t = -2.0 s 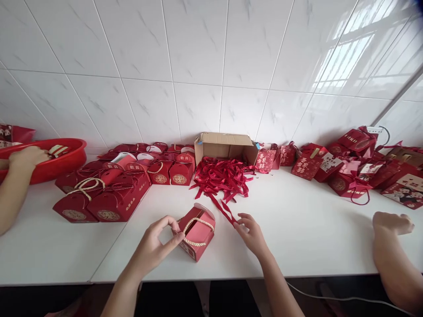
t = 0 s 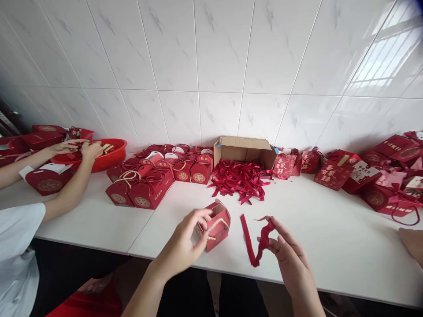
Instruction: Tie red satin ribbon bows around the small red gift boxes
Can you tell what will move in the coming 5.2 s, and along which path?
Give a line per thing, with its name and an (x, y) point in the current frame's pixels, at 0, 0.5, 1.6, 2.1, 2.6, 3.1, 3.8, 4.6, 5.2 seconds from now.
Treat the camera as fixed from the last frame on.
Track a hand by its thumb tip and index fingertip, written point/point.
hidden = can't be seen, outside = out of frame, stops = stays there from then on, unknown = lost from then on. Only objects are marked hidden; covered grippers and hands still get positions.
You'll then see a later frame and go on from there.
small red gift box with gold rope handle: (215, 225) (211, 222) (215, 225) (211, 232) (209, 230) (209, 230) (208, 229) (207, 229) (210, 236)
red satin ribbon: (259, 248) (236, 261) (256, 261) (253, 269) (240, 265) (239, 265) (238, 264) (235, 265) (229, 252)
left hand: (207, 232)/(212, 216) (231, 251)/(232, 258) (203, 221)/(208, 219) (196, 222)/(209, 227) (212, 228)/(218, 223) (216, 228)/(220, 223) (215, 228)/(220, 223) (214, 228)/(223, 217) (206, 213)/(214, 203)
right hand: (281, 237)/(272, 221) (243, 280)/(231, 271) (286, 230)/(281, 239) (259, 226)/(263, 246) (228, 223)/(236, 241) (228, 225)/(235, 241) (225, 224)/(233, 240) (220, 222)/(227, 239) (214, 214)/(211, 221)

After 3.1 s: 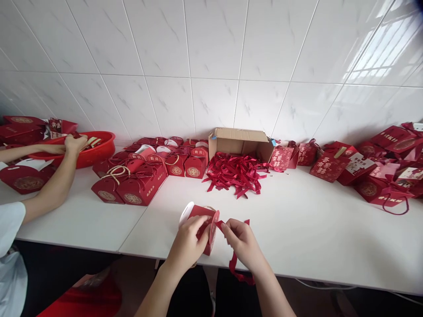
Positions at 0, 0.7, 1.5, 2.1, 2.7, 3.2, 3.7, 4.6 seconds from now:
small red gift box with gold rope handle: (202, 228) (202, 227) (200, 227) (202, 237) (202, 230) (202, 233) (201, 234) (201, 237)
red satin ribbon: (234, 262) (232, 262) (229, 263) (222, 252) (224, 229) (222, 240) stops
left hand: (210, 225)/(214, 220) (209, 226)/(214, 220) (207, 226)/(218, 214) (198, 212)/(207, 202) (197, 214)/(187, 209) (194, 216)/(188, 212) stops
right hand: (222, 223)/(230, 239) (219, 223)/(227, 238) (214, 220)/(221, 237) (207, 213)/(203, 220) (224, 194)/(222, 209) (201, 209)/(207, 221) (203, 215)/(208, 223) (197, 216)/(202, 226)

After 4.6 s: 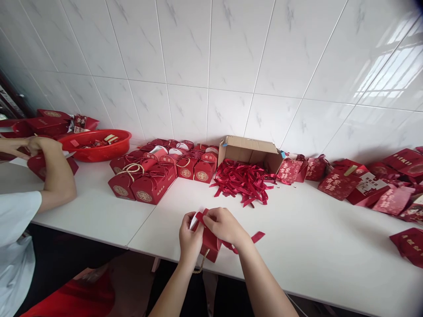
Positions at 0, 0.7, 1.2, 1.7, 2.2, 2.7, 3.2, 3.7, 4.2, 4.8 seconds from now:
small red gift box with gold rope handle: (209, 240) (211, 239) (213, 237) (215, 234) stops
red satin ribbon: (229, 246) (226, 236) (207, 219) (215, 221) (219, 223) stops
left hand: (206, 217)/(199, 216) (207, 219)/(202, 218) (206, 220)/(201, 218) (205, 219)/(203, 214) (198, 225)/(201, 211) (195, 217)/(199, 208) (191, 214)/(198, 208) (192, 199)/(195, 194) (198, 182)/(204, 180) (204, 183)/(211, 184)
right hand: (208, 218)/(212, 228) (200, 205)/(199, 203) (189, 186)/(188, 190) (245, 210)/(240, 215) (239, 234)/(229, 235) (240, 235)/(233, 236) (252, 224)/(246, 219) (255, 210)/(255, 209) (257, 189)/(254, 191) (258, 182)/(254, 185)

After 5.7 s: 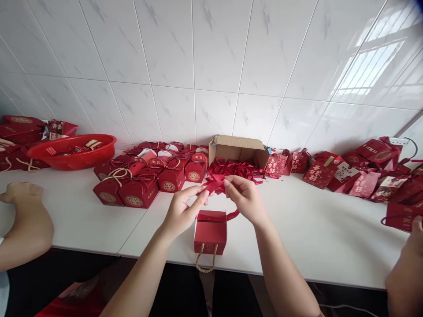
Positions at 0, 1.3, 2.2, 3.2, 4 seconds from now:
red satin ribbon: (215, 186) (210, 197) (211, 216) stops
left hand: (207, 193)/(208, 203) (207, 207)/(211, 202) (167, 233)/(164, 216) (196, 221)/(192, 226) (205, 224)/(201, 211)
right hand: (225, 182)/(220, 188) (219, 198)/(208, 198) (256, 227)/(247, 228) (236, 220)/(225, 218) (254, 219)/(250, 230)

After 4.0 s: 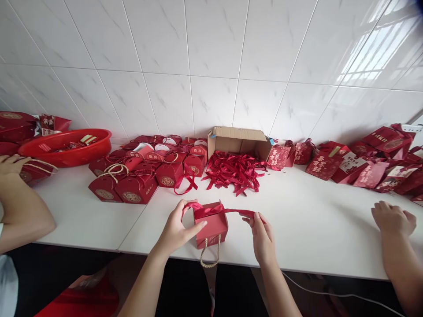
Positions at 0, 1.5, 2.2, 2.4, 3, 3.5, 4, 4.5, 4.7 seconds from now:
red satin ribbon: (211, 210) (212, 216) (207, 191) (208, 190) (217, 210) (215, 215) (210, 218) stops
left hand: (203, 220)/(199, 207) (160, 220)/(156, 229) (204, 169)/(193, 150) (207, 169)/(197, 153) (211, 214)/(209, 205) (210, 215)/(210, 210) (196, 216)/(189, 221) (190, 217)/(185, 208) (172, 209)/(168, 204)
right hand: (255, 214)/(251, 225) (273, 217)/(269, 222) (223, 159)/(219, 163) (221, 158)/(218, 161) (235, 177)/(239, 182) (239, 212)/(243, 216) (243, 213)/(242, 215) (244, 217)/(242, 216) (253, 201)/(249, 204)

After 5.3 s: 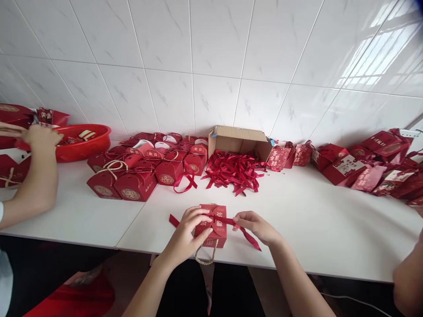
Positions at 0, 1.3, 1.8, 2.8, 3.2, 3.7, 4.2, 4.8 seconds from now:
small red gift box with gold rope handle: (211, 226) (209, 229) (209, 229) (209, 229) (209, 229) (209, 232) (209, 238) (209, 236)
red satin ribbon: (217, 219) (212, 212) (212, 214) (209, 212) (208, 213) (209, 211) (214, 223) (217, 227)
left hand: (209, 228)/(212, 224) (200, 214)/(190, 228) (219, 200)/(222, 203) (207, 217)/(203, 219) (202, 218)/(202, 219) (209, 209)/(202, 210) (207, 218)/(209, 214) (207, 219)/(212, 216)
right hand: (233, 218)/(235, 230) (213, 212)/(214, 215) (210, 218)/(209, 221) (215, 212)/(214, 213) (209, 220)/(207, 212) (213, 214)/(210, 223) (218, 218)/(211, 219) (217, 215)/(217, 200)

